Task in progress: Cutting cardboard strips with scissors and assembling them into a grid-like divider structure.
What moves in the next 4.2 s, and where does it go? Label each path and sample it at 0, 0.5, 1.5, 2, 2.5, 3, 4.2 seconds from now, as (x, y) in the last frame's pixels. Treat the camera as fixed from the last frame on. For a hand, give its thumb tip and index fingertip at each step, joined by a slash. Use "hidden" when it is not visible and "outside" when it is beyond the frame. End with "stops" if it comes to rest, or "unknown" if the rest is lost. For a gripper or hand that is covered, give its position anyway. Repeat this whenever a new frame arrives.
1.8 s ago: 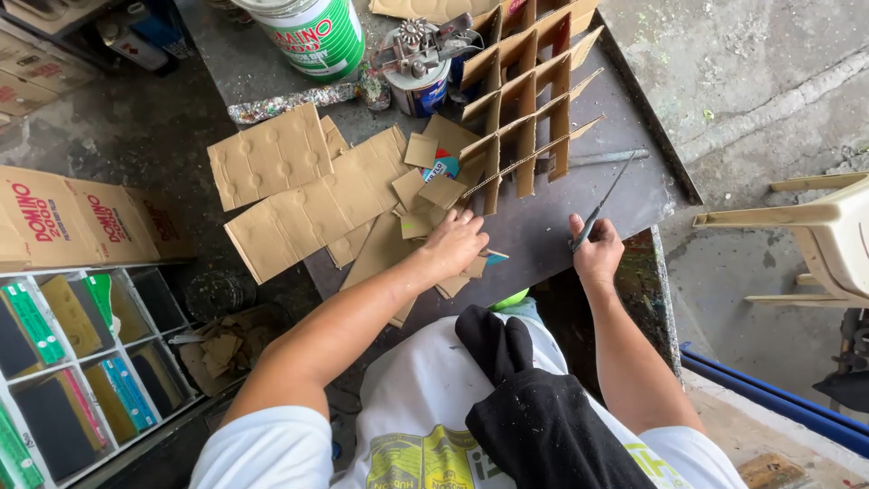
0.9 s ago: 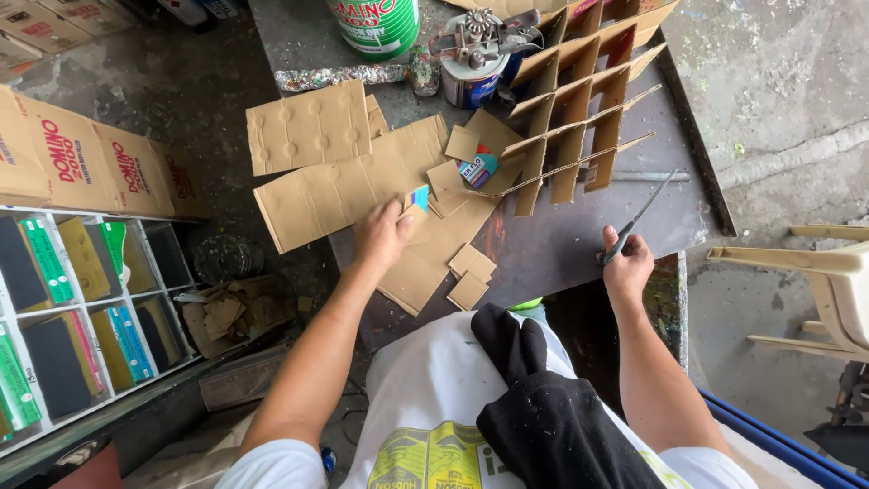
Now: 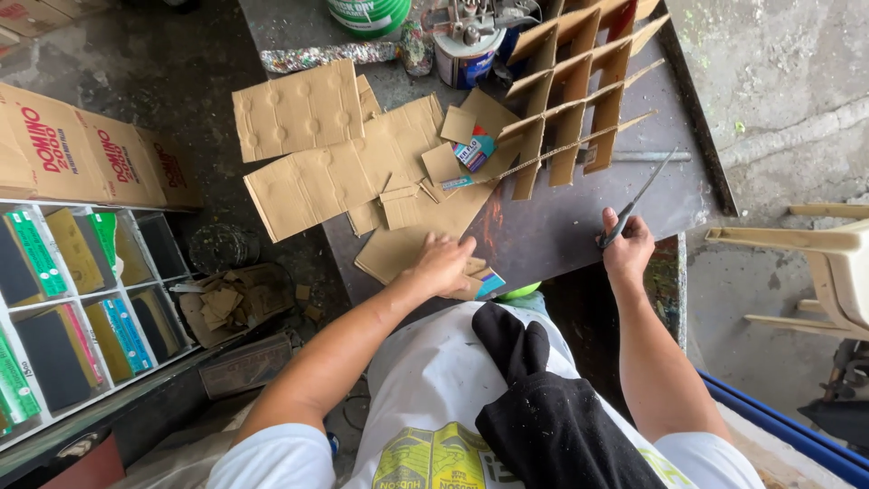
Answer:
bunch of small cardboard scraps, one with blue print: (472, 278) (415, 218) (479, 224) (452, 193) (458, 198) (459, 198) (478, 170)
left hand: (467, 287)/(466, 255) (417, 232)/(390, 179) (486, 238)/(464, 189) (464, 205)/(439, 156) (472, 210)/(449, 175) (474, 217)/(463, 167) (491, 187)/(476, 129)

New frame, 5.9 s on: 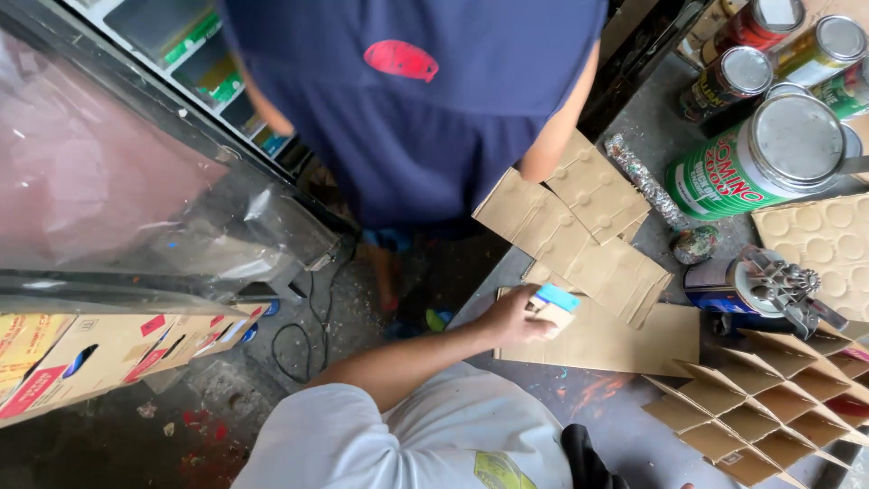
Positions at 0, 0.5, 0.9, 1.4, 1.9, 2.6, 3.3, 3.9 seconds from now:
black-handled scissors: hidden hidden hidden (700, 488) outside outside outside outside
bunch of small cardboard scraps, one with blue print: (551, 310) (411, 232) (333, 184) stops
long creased cardboard strip: (570, 250) (570, 250) (570, 250) (570, 250) (570, 250) (577, 309) (579, 295) (587, 282)
left hand: (557, 331)/(549, 298) (403, 213)/(395, 219) (379, 205)/(351, 217) (541, 263)/(540, 242) (622, 255)/(611, 201) (519, 272)/(496, 255) (547, 328)/(572, 279) (576, 277)/(597, 273)

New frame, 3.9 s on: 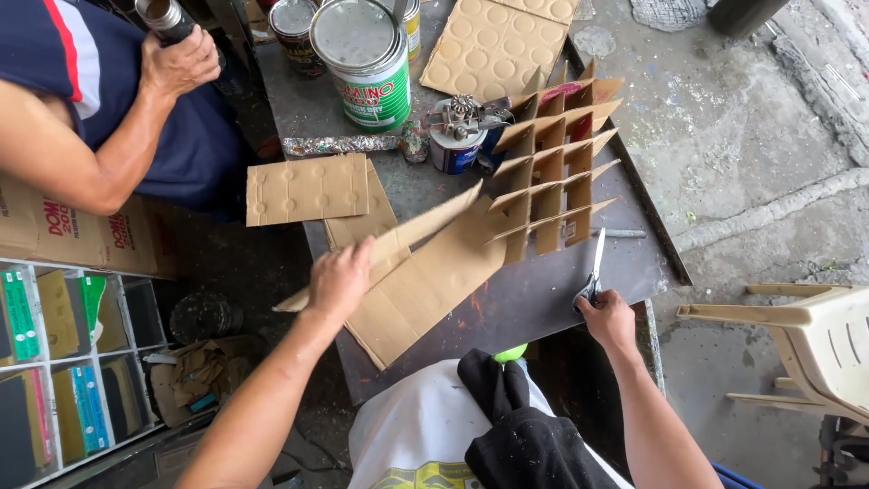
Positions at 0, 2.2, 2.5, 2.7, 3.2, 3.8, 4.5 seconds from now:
small knife: hidden hidden hidden hidden hidden (413, 328) (526, 308)
long creased cardboard strip: (387, 246) (405, 284) (405, 284) (405, 284) (405, 284) (405, 284) (430, 286)
left hand: (367, 260)/(373, 242) outside outside outside outside (416, 341)/(408, 337) (429, 275)/(413, 249)

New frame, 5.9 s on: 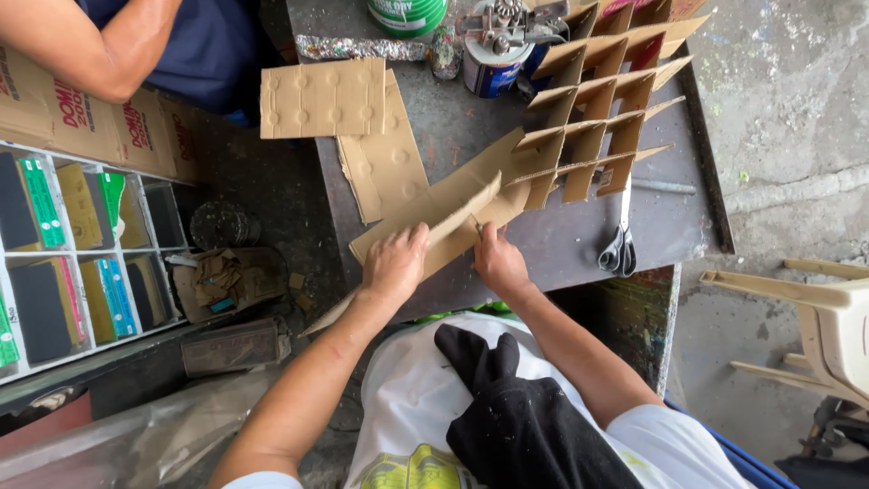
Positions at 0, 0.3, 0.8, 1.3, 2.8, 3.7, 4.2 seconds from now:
small knife: (479, 228) (481, 231) (478, 221) (522, 228) (482, 231) (503, 230) (492, 236)
long creased cardboard strip: (414, 244) (414, 257) (389, 176) (424, 272) (416, 248) (424, 272) (437, 239)
left hand: (425, 243)/(422, 230) (466, 223)/(460, 198) (393, 26)/(373, 51) (457, 215)/(443, 192) (476, 207)/(473, 203) (461, 194)/(439, 175) (437, 235)/(433, 235)
right hand: (474, 247)/(486, 238) (477, 245)/(487, 238) (484, 242)/(492, 237) (500, 237)/(505, 250) (480, 246)/(493, 242) (486, 238)/(487, 260) (478, 253)/(488, 250)

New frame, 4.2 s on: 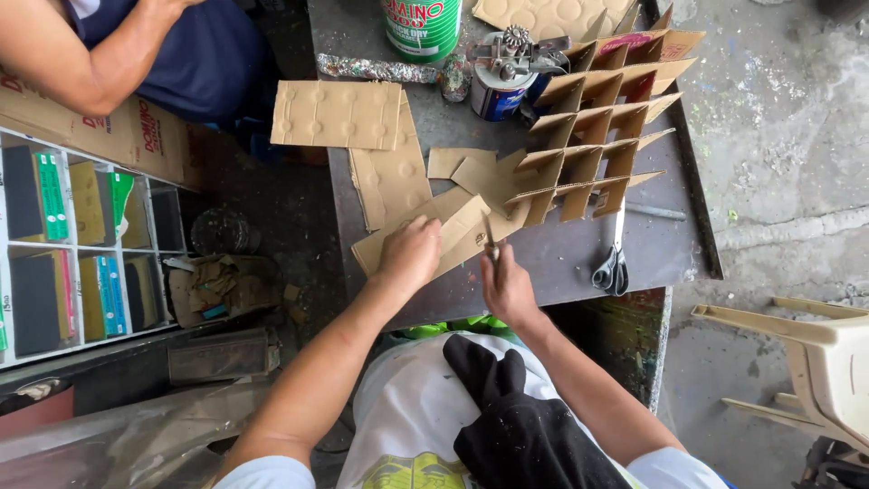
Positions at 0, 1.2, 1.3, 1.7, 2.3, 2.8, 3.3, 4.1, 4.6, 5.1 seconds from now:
small knife: (490, 243) (476, 244) (474, 244) (488, 240) (533, 233) (469, 232) (449, 230) (449, 240) (484, 254) (526, 224)
long creased cardboard strip: (437, 244) (441, 246) (447, 227) (390, 210) (421, 253) (430, 238) (432, 239) (435, 235) (419, 233) (444, 254)
left hand: (437, 240)/(434, 240) (471, 231)/(472, 215) (464, 212)/(460, 206) (396, 136)/(373, 113) (436, 233)/(431, 219) (440, 235)/(430, 235) (437, 239)/(431, 241) (437, 240)/(428, 242) (416, 205)/(414, 200) (458, 188)/(443, 163)
right hand: (476, 259)/(486, 256) (471, 259)/(482, 253) (472, 259)/(484, 252) (481, 250)/(491, 257) (515, 235)/(512, 245) (463, 249)/(473, 249) (445, 247)/(456, 248) (446, 254)/(459, 253) (488, 282)/(498, 266) (497, 239)/(503, 250)

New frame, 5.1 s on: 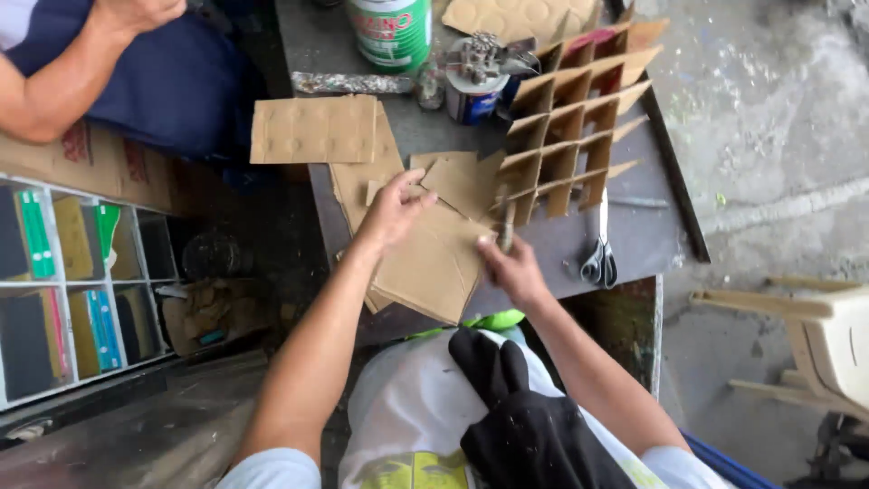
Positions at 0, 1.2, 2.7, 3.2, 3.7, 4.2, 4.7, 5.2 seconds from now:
small knife: (506, 224) (433, 239) (517, 254) (502, 265) (502, 264) (451, 220) (485, 234) (441, 234)
long creased cardboard strip: (429, 261) (419, 238) (411, 145) (424, 172) stops
short cardboard sheet with round dents: (314, 130) (314, 130) (314, 130) (314, 130) (305, 122) (368, 265) (406, 246) (404, 248)
left hand: (435, 193)/(419, 169) (404, 252)/(400, 257) (377, 141)/(344, 121) (343, 181)/(332, 152) (344, 146)/(337, 132) (338, 179)/(352, 163) (388, 243)/(390, 234) (402, 253)/(396, 248)
right hand: (478, 241)/(486, 252) (428, 256)/(441, 252) (512, 267)/(518, 279) (495, 273)/(509, 275) (495, 271)/(507, 275) (434, 247)/(430, 237) (473, 249)/(483, 250) (437, 251)/(446, 243)

